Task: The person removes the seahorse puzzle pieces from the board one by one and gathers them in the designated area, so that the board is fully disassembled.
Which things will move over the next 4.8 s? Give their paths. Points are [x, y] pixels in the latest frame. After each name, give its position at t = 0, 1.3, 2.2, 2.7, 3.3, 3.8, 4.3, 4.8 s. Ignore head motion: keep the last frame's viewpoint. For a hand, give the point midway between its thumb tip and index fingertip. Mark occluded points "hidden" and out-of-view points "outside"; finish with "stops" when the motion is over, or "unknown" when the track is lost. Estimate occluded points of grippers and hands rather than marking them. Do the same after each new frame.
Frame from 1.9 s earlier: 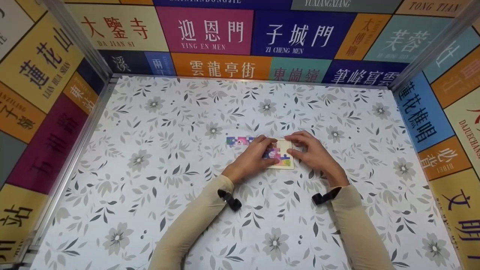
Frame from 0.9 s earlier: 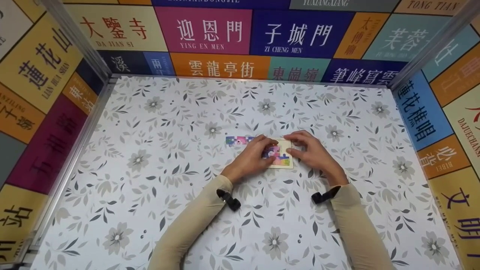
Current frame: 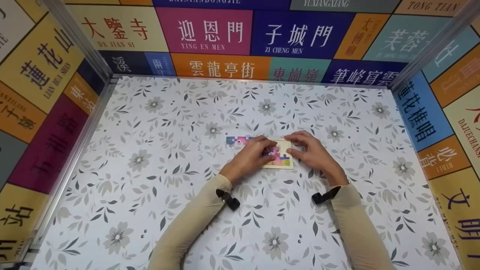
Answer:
pink seahorse body puzzle piece: [275, 151] [265, 148] [243, 150] [243, 151] [243, 151] hidden hidden hidden
left hand: [281, 147] [268, 143] [245, 145] [244, 146] [245, 146] [252, 145] [270, 149] [275, 150]

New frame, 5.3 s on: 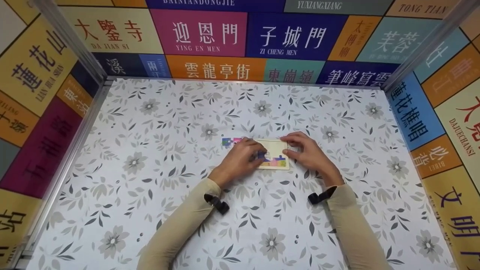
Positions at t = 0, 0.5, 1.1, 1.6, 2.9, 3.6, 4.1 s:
blue and white edge puzzle piece: [262, 154] [261, 155] [261, 154] [260, 153] [249, 146] [227, 148] [227, 152]
left hand: [270, 152] [270, 152] [268, 150] [269, 150] [254, 144] [231, 146] [230, 150]

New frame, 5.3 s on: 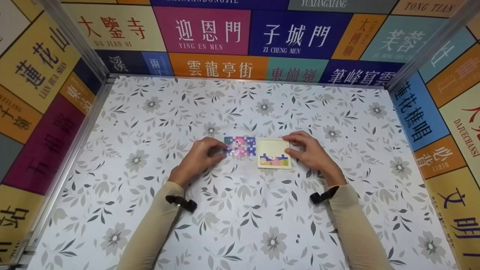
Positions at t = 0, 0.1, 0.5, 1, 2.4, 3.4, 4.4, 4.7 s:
left hand: [231, 149] [231, 149] [231, 149] [246, 150] [286, 158] stops

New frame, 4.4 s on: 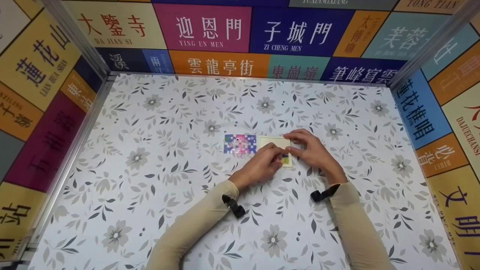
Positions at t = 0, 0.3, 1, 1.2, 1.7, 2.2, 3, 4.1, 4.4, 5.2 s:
green and blue corner puzzle piece: [285, 160] [285, 160] [285, 159] [285, 159] [284, 160] [284, 159] [284, 160] [273, 159] [257, 157] [252, 160]
left hand: [288, 153] [289, 153] [287, 152] [287, 152] [288, 151] [288, 154] [288, 156] [275, 154] [259, 153] [255, 160]

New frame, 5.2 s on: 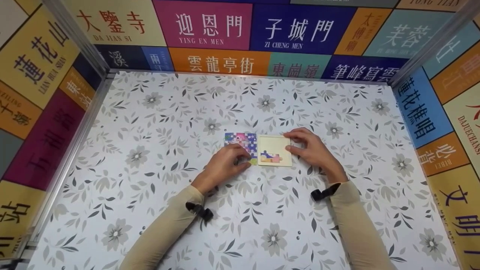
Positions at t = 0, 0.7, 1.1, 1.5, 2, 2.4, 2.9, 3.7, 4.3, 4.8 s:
pink seahorse tail puzzle piece: [275, 159] [275, 159] [275, 159] [275, 159] [275, 159] [275, 159] [275, 159] [276, 158] [270, 152] [263, 149]
left hand: [255, 159] [255, 158] [256, 157] [271, 156] [279, 154] [280, 154] [281, 154] [280, 154] [274, 149] [266, 147]

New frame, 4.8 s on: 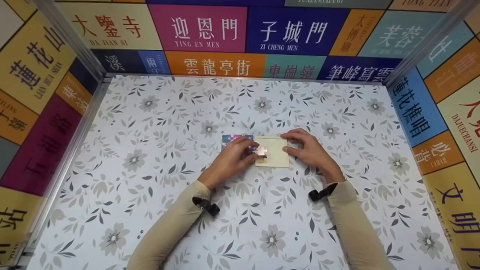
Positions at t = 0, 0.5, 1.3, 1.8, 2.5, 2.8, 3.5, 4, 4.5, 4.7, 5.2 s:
pink seahorse tail puzzle piece: [260, 151] [250, 152] [240, 158] [238, 160] [240, 160] [241, 161] hidden hidden hidden hidden hidden
left hand: [263, 148] [253, 149] [245, 155] [242, 158] [243, 159] [249, 159] [267, 154] stops

